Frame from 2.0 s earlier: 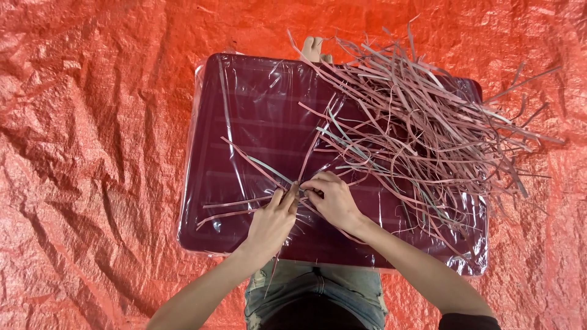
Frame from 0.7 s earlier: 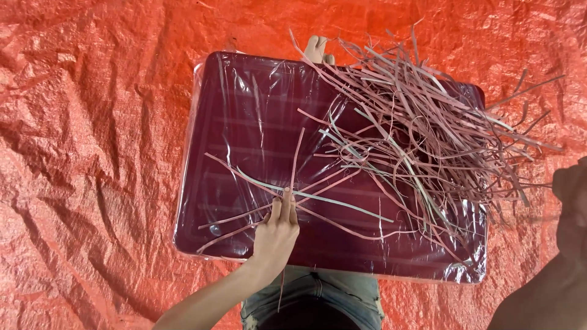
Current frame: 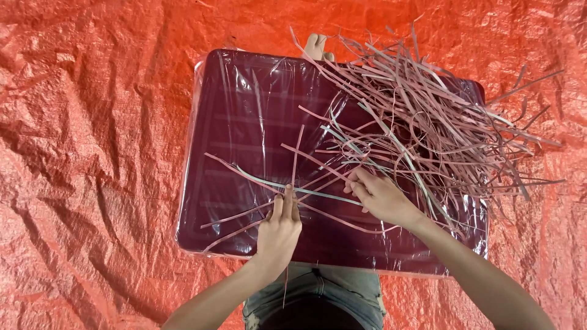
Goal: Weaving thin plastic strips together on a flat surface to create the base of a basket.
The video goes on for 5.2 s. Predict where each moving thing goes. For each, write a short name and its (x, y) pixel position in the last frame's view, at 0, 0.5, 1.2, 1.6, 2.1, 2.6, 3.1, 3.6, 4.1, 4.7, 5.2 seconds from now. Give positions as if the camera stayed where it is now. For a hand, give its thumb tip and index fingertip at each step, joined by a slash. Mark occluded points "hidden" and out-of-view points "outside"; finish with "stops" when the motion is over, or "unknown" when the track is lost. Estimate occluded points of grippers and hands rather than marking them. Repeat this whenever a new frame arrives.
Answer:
long pink plastic strip: (356, 184) (399, 230) (377, 205) (392, 242) (394, 237) (376, 213) (362, 192) (357, 196) (366, 198) (359, 189) (361, 181)
right hand: (352, 185)/(349, 190) (402, 235)/(383, 232) (377, 196)/(365, 199) (388, 243)/(383, 252) (395, 240)/(391, 249) (380, 221)/(373, 224) (360, 196)/(358, 201) (355, 197)/(352, 202) (349, 196)/(347, 201) (352, 208)/(350, 205) (346, 187)/(353, 197)

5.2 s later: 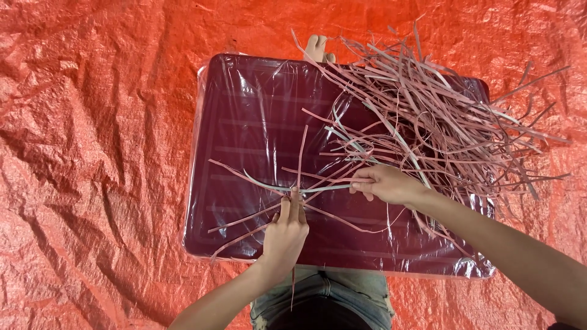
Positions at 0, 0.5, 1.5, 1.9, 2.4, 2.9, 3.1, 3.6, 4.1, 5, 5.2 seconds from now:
long pink plastic strip: (367, 182) (365, 188) (322, 216) (308, 223) (318, 222) (336, 232) (349, 234) (432, 273) (413, 261) (365, 233) (348, 219)
right hand: (353, 188)/(360, 198) (355, 190)/(347, 205) (324, 227)/(314, 229) (308, 226)/(298, 233) (317, 227)/(309, 234) (335, 239)/(324, 238) (349, 242)/(337, 242) (439, 282)/(422, 286) (417, 265)/(401, 277) (369, 243)/(356, 248) (348, 223)/(341, 230)

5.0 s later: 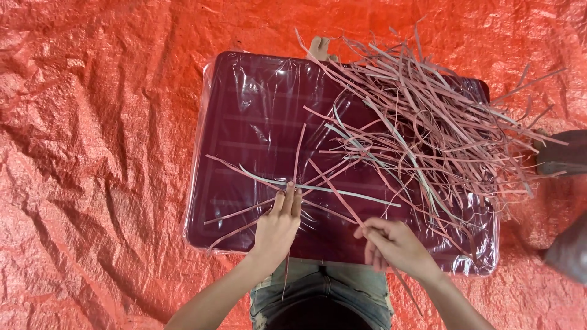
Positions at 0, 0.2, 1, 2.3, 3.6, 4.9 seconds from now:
long pink plastic strip: (363, 226) (346, 213) (339, 212) (334, 199) (332, 190) (314, 208)
right hand: (367, 236)/(354, 241) (347, 216)/(340, 223) (337, 215)/(340, 188) (342, 207)/(335, 196) (339, 194)/(327, 187) (311, 217)/(305, 230)

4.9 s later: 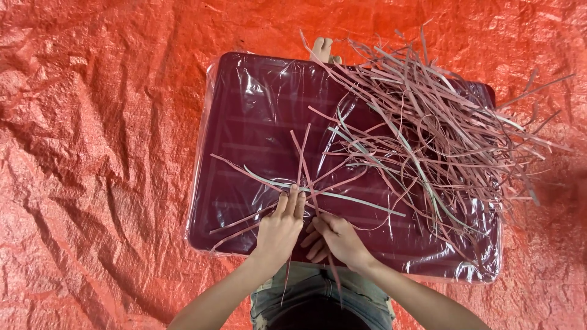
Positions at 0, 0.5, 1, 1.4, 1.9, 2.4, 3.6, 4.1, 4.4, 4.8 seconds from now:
left hand: (283, 217)/(300, 194) (279, 215)/(309, 193) (286, 210)/(309, 199) (286, 209)/(310, 197) (287, 209)/(310, 200) (287, 212)/(309, 197) (288, 204)/(297, 195) stops
right hand: (314, 220)/(308, 233) (298, 220)/(289, 229) (334, 202)/(333, 199) (333, 195)/(334, 189) (335, 196)/(335, 199) (329, 197)/(329, 192) (321, 195)/(322, 201) (313, 199)/(314, 197) (313, 204)/(313, 196) (309, 206)/(311, 196)

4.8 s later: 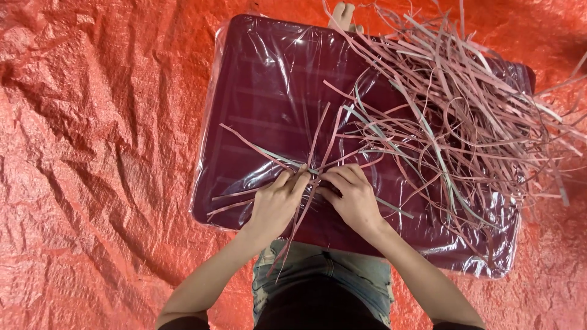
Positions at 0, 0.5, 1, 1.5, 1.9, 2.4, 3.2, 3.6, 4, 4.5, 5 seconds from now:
long pink plastic strip: (314, 190) (320, 184) (318, 186) (308, 189) (292, 188) (292, 190) (299, 188) stops
star of interwoven plastic strips: (308, 173) (311, 174) (313, 174) (305, 176) (287, 176) (284, 183) (294, 179) stops
pile of loose pink plastic strips: (460, 113) (460, 113) (476, 109) (472, 110) (466, 106) (463, 113) stops
left hand: (294, 182)/(302, 182) (297, 181)/(306, 179) (309, 188)/(317, 174) (302, 190)/(311, 173) (285, 192)/(287, 173) (266, 183)/(274, 174) (300, 198)/(292, 177) (295, 199)/(291, 179) stops
right hand: (318, 188)/(321, 178) (345, 172)/(353, 155) (420, 151)/(433, 122) (428, 153)/(441, 125) (405, 166)/(433, 122) (301, 211)/(299, 197) (304, 188)/(305, 176) (318, 187)/(322, 181) (327, 194)/(334, 191) (323, 194)/(326, 196) (320, 191)/(324, 190)

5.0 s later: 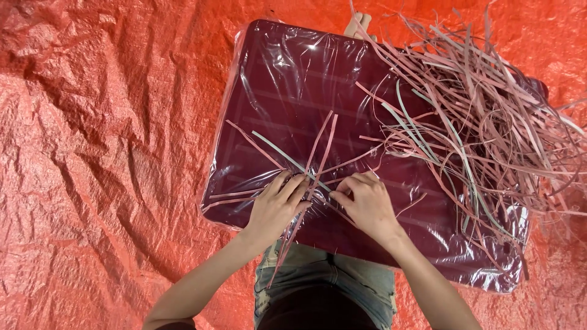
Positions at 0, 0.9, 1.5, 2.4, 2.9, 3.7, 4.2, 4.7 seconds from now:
left hand: (310, 201)/(306, 183) (310, 203)/(308, 183) (313, 202)/(305, 172) (304, 199)/(306, 180) (302, 199)/(306, 180) (304, 197)/(306, 182) (311, 195)/(310, 181) (289, 185)/(307, 178)
right hand: (334, 193)/(338, 192) (319, 181)/(320, 168) (320, 178)/(318, 177) (329, 188)/(317, 179) (328, 190)/(315, 181) (329, 188)/(320, 180) (323, 192)/(321, 184) (313, 198)/(321, 184)

